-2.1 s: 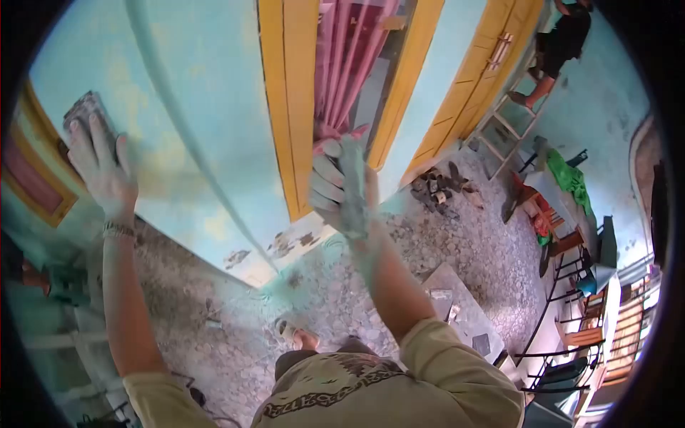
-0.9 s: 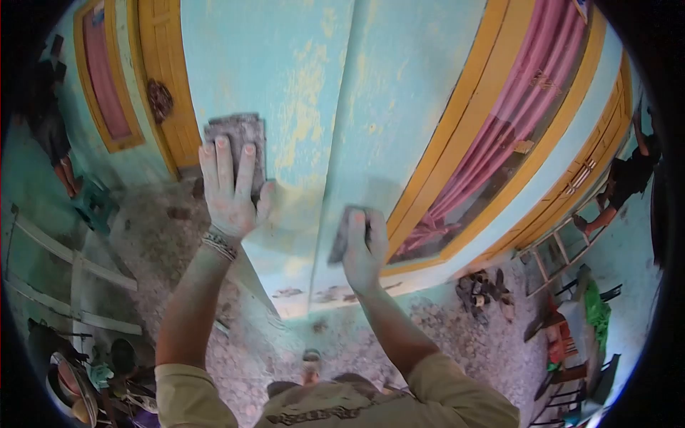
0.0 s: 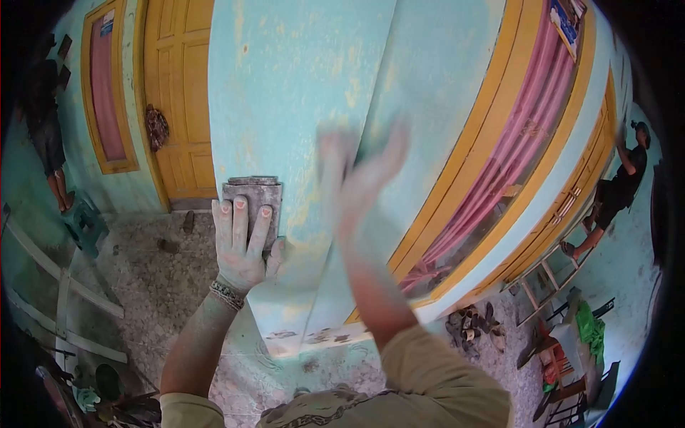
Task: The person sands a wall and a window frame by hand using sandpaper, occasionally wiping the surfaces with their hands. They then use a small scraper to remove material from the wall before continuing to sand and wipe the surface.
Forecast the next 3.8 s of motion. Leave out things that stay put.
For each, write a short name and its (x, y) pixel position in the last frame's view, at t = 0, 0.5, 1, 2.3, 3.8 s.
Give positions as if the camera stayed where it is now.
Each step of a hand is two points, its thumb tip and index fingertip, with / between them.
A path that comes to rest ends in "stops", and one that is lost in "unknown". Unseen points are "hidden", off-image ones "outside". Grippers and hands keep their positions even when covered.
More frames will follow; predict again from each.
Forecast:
folded dark grey sandpaper: (253, 209) (253, 212) (258, 208) (256, 247) (256, 247)
dusty pale green sandpaper: (342, 155) (347, 38) outside (245, 23) (239, 37)
left hand: (278, 240)/(262, 207) (277, 243)/(263, 210) (277, 243)/(264, 211) (276, 270)/(258, 245) (270, 269)/(225, 243)
right hand: (330, 139)/(397, 123) (322, 35)/outside outside outside (204, 18)/outside

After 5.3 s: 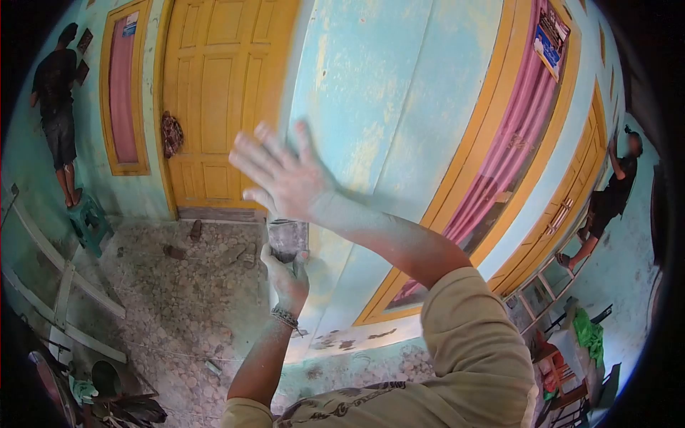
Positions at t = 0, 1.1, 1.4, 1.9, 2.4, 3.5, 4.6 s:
folded dark grey sandpaper: (287, 238) (290, 237) (287, 246) (271, 283) (303, 344) (340, 372) (301, 169)
dusty pale green sandpaper: (280, 171) (324, 24) (331, 166) (405, 235) (406, 420) hidden hidden
left hand: (301, 253)/(270, 239) (303, 251)/(277, 239) (293, 260)/(276, 247) (287, 284)/(269, 269) (310, 354)/(295, 341) (336, 386)/(330, 380) (318, 180)/(290, 159)
right hand: (245, 199)/(226, 157) (292, 28)/outside (323, 173)/(319, 149) (414, 215)/(413, 199) (407, 408)/(407, 411) outside (392, 384)/(389, 386)

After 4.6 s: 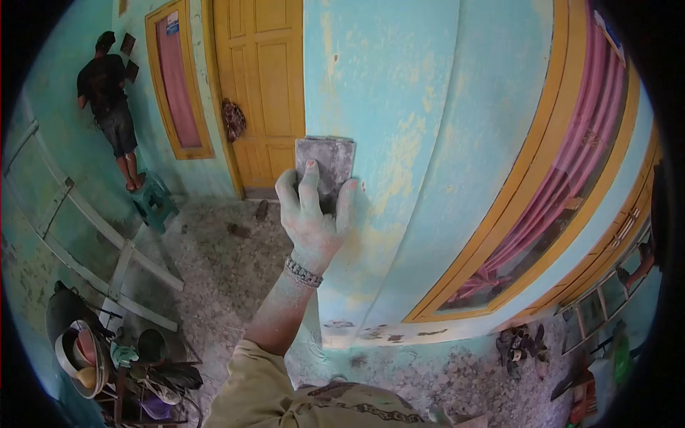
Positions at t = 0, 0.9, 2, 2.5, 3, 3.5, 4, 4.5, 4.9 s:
folded dark grey sandpaper: (325, 171) (306, 155) (300, 159) (296, 132) (292, 36) outside outside outside outside
left hand: (347, 183)/(310, 161) (335, 152)/(281, 139) (315, 136)/(289, 156) (312, 109)/(284, 129) (311, 15)/(271, 38) outside outside outside outside
right hand: (424, 390)/(420, 392) (427, 271)/(431, 262) (397, 138)/(411, 103) (395, 144)/(410, 110) (396, 146)/(409, 113) stops

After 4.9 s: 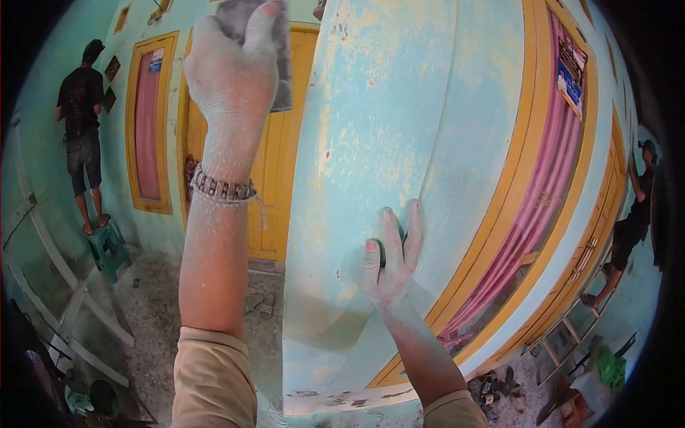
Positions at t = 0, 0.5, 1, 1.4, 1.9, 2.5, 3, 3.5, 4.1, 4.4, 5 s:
folded dark grey sandpaper: (259, 43) (314, 21) (324, 27) (313, 79) (299, 95) (336, 57) (309, 68) (289, 134) (281, 270) (274, 253) (292, 240)
left hand: (275, 10)/(237, 27) (318, 20)/outside outside (345, 40)/(310, 34) (300, 21)/(280, 19) outside (337, 63)/(300, 48) (325, 120)/(281, 96) (297, 258)/(270, 244) (296, 238)/(260, 226) (305, 239)/(277, 226)
right hand: (374, 242)/(385, 213) (375, 241)/(385, 212) (377, 241)/(387, 213) (375, 244)/(386, 214) (376, 244)/(386, 214) (377, 243)/(386, 215) (374, 262)/(380, 235) stops

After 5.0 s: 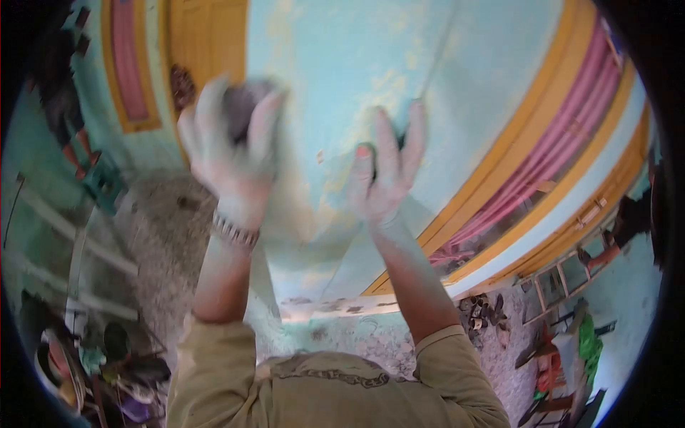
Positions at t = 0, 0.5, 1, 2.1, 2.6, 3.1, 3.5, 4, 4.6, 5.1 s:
folded dark grey sandpaper: (250, 112) (288, 119) (324, 158) (356, 156) (323, 162) (355, 129) (386, 100) (348, 224) (316, 260) (323, 270)
left hand: (270, 111)/(227, 96) (321, 122)/(286, 89) (281, 172)/(244, 133) (264, 182)/(266, 147) (259, 191)/(265, 156) unknown
right hand: (366, 148)/(378, 111) (348, 200)/(357, 165) (301, 184)/(326, 158) (337, 145)/(367, 107) (303, 160)/(317, 119) unknown

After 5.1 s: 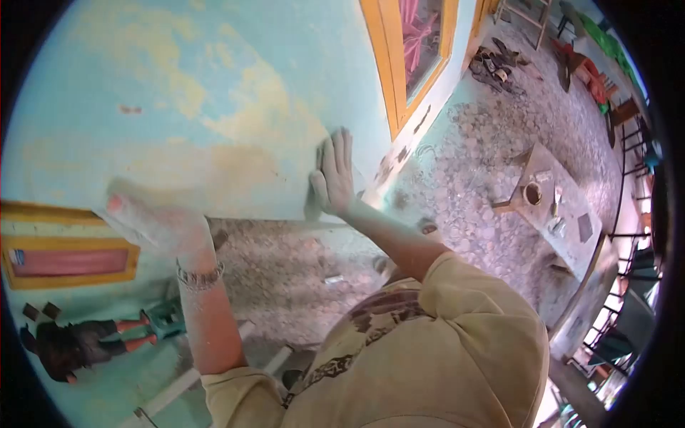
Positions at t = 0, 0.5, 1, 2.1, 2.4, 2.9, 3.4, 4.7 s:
folded dark grey sandpaper: (325, 166) (305, 164) (156, 33) hidden hidden hidden outside outside
left hand: (132, 189)/(90, 182) (104, 205)/(87, 179) (100, 202)/(78, 179) (103, 199)/(80, 182) (100, 198)/(83, 177) (105, 196)/(80, 186) (110, 177)/(84, 179) (134, 165)/(90, 150)
right hand: (300, 168)/(307, 133) (277, 184)/(269, 152) (124, 122)/(132, 16) unknown

